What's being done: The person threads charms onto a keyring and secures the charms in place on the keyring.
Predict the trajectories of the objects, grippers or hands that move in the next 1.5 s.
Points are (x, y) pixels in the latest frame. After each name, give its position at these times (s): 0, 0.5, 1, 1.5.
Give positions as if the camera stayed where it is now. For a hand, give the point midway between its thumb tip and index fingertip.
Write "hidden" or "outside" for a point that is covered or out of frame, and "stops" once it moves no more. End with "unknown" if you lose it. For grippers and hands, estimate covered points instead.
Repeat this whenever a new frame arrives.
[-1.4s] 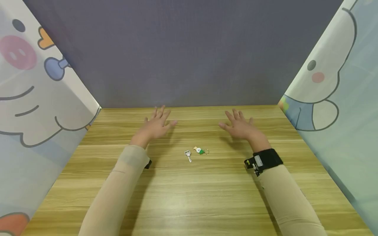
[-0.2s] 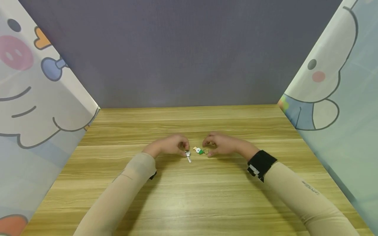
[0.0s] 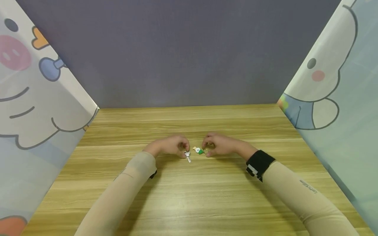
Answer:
silver key on a keyring: (187, 155) (189, 156) (189, 155) (185, 146)
left hand: (185, 158) (185, 160) (185, 157) (182, 145)

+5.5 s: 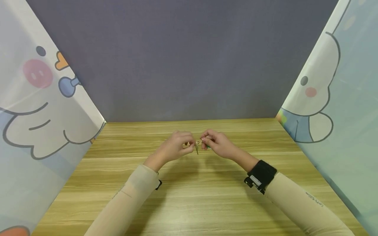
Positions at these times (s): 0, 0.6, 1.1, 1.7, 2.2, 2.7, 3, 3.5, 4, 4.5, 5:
left hand: (194, 148) (194, 147) (196, 148) (194, 148) (195, 150) (197, 148) (196, 146) (196, 139) (197, 141) (196, 146) (197, 148)

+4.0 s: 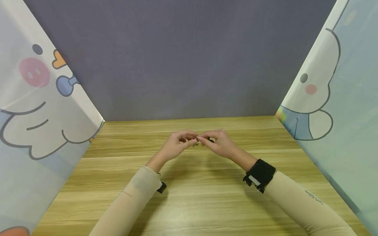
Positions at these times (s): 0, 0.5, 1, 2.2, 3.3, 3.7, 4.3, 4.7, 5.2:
silver key on a keyring: (196, 141) (196, 142) (197, 143) (195, 148) (198, 149) stops
left hand: (197, 140) (196, 145) (197, 146) (196, 148) (197, 150) stops
right hand: (198, 142) (199, 141) (201, 142) (201, 148) stops

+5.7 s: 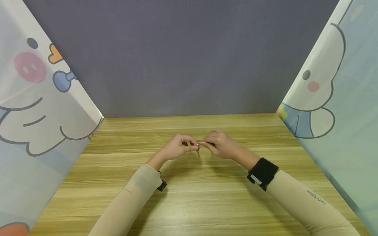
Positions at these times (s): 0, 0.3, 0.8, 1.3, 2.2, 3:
silver key on a keyring: (198, 150) (198, 150) (196, 150) (190, 147) (190, 156) (191, 160)
left hand: (197, 151) (197, 150) (197, 149) (195, 146) (193, 155) (192, 159)
right hand: (201, 148) (202, 147) (203, 146) (202, 145) (203, 154) (202, 158)

